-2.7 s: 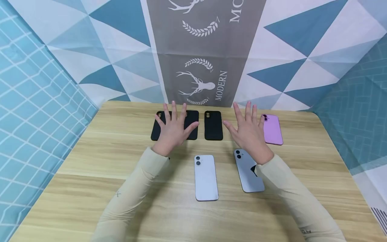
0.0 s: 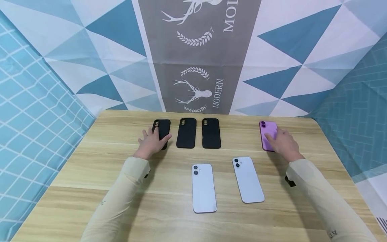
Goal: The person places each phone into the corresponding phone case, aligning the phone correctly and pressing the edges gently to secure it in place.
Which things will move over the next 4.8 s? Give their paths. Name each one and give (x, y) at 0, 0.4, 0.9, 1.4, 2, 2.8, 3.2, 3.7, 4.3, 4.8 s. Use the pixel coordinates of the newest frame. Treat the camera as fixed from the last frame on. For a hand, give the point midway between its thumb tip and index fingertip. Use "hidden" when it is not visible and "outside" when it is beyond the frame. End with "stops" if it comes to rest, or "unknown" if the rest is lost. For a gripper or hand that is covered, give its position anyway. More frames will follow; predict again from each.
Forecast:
black phone case: (160, 134) (160, 134) (160, 134) (160, 133) (160, 134) (161, 134) (163, 134) (162, 133) (169, 129) (179, 128)
pink phone: (270, 136) (270, 136) (270, 136) (270, 135) (270, 134) (271, 135) (269, 134) (268, 134) (264, 133) (262, 132)
right hand: (271, 131) (273, 138) (270, 139) (267, 140) (269, 137) (277, 136) (273, 133) (272, 133) (269, 129) (267, 126)

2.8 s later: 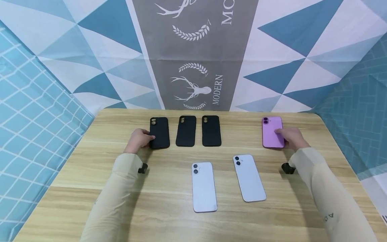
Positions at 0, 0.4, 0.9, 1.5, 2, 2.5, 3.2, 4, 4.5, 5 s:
black phone case: (160, 133) (161, 133) (160, 132) (167, 128) (177, 126) (184, 127) (187, 127) (190, 128) (193, 127) (196, 127)
pink phone: (273, 132) (271, 132) (269, 132) (265, 130) (264, 129) (260, 129) (255, 127) (250, 127) (248, 127) (245, 127)
left hand: (147, 136) (148, 137) (147, 134) (154, 130) (164, 129) (172, 130) (174, 131) (178, 130) (181, 130) (184, 130)
right hand: (279, 133) (275, 130) (274, 129) (271, 126) (269, 123) (263, 124) (258, 124) (254, 123) (250, 124) (247, 123)

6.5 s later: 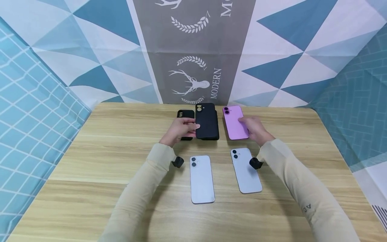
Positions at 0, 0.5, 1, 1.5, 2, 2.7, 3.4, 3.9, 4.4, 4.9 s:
black phone case: (206, 120) (212, 120) (214, 120) (216, 120) (218, 121) (223, 122) (225, 121) (227, 122) stops
left hand: (195, 123) (201, 123) (203, 123) (205, 124) (207, 124) (212, 124) (215, 125) (216, 125) stops
right hand: (238, 119) (237, 119) (235, 119) (234, 118) (234, 116) stops

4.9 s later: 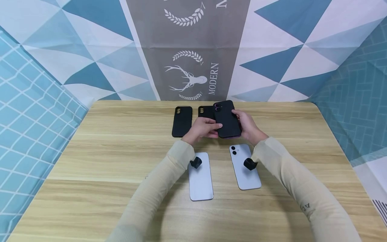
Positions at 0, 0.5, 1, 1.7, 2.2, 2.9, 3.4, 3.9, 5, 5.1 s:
black phone case: (227, 119) (226, 119) (227, 118) (223, 129) (221, 132) (219, 133) (207, 116) (207, 115) (201, 114) (201, 114)
pink phone: (227, 120) (226, 119) (227, 118) (223, 129) (221, 132) (219, 133) (207, 116) (207, 115) (201, 114) (201, 114)
left hand: (216, 124) (216, 124) (212, 117) (205, 116) (203, 120) (201, 121) (187, 113) (185, 113) (208, 119) (208, 120)
right hand: (229, 112) (225, 115) (226, 115) (220, 122) (216, 126) (214, 125) (223, 120) (218, 124) stops

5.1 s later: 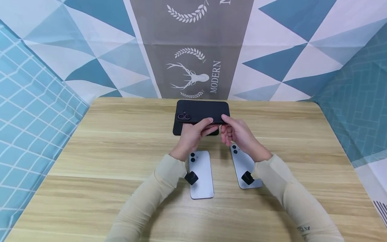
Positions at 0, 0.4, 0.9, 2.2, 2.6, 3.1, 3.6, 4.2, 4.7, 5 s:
black phone case: (203, 112) (202, 113) (203, 115) (206, 116) (211, 120) (214, 125) (218, 130) (218, 134) (215, 129) (214, 120)
pink phone: (203, 112) (202, 113) (203, 115) (206, 116) (211, 120) (214, 125) (218, 130) (218, 134) (215, 129) (214, 120)
left hand: (210, 118) (208, 119) (208, 122) (204, 121) (203, 123) (204, 126) (210, 129) (211, 133) (201, 125) (205, 129)
right hand: (221, 124) (221, 125) (224, 127) (221, 127) (226, 114) (216, 114) (218, 118) (220, 113) (227, 110) (231, 108)

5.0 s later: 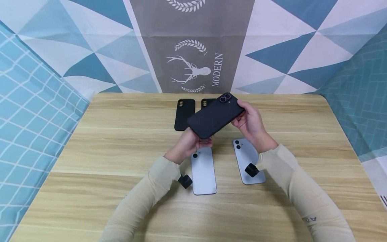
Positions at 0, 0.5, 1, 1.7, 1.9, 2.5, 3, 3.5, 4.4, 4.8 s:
black phone case: (216, 116) (208, 115) (205, 113) (200, 114) (201, 115) (204, 118) (203, 115) (215, 111) (222, 107) (220, 106)
pink phone: (216, 116) (208, 115) (205, 113) (200, 114) (201, 115) (204, 118) (203, 115) (215, 111) (222, 107) (220, 106)
left hand: (207, 125) (217, 119) (211, 119) (212, 122) (213, 124) (217, 126) (214, 123) (194, 119) (202, 119) (205, 122)
right hand: (234, 103) (224, 110) (225, 116) (216, 122) (221, 109) (222, 106) (218, 111) (229, 106) (212, 118) (213, 117)

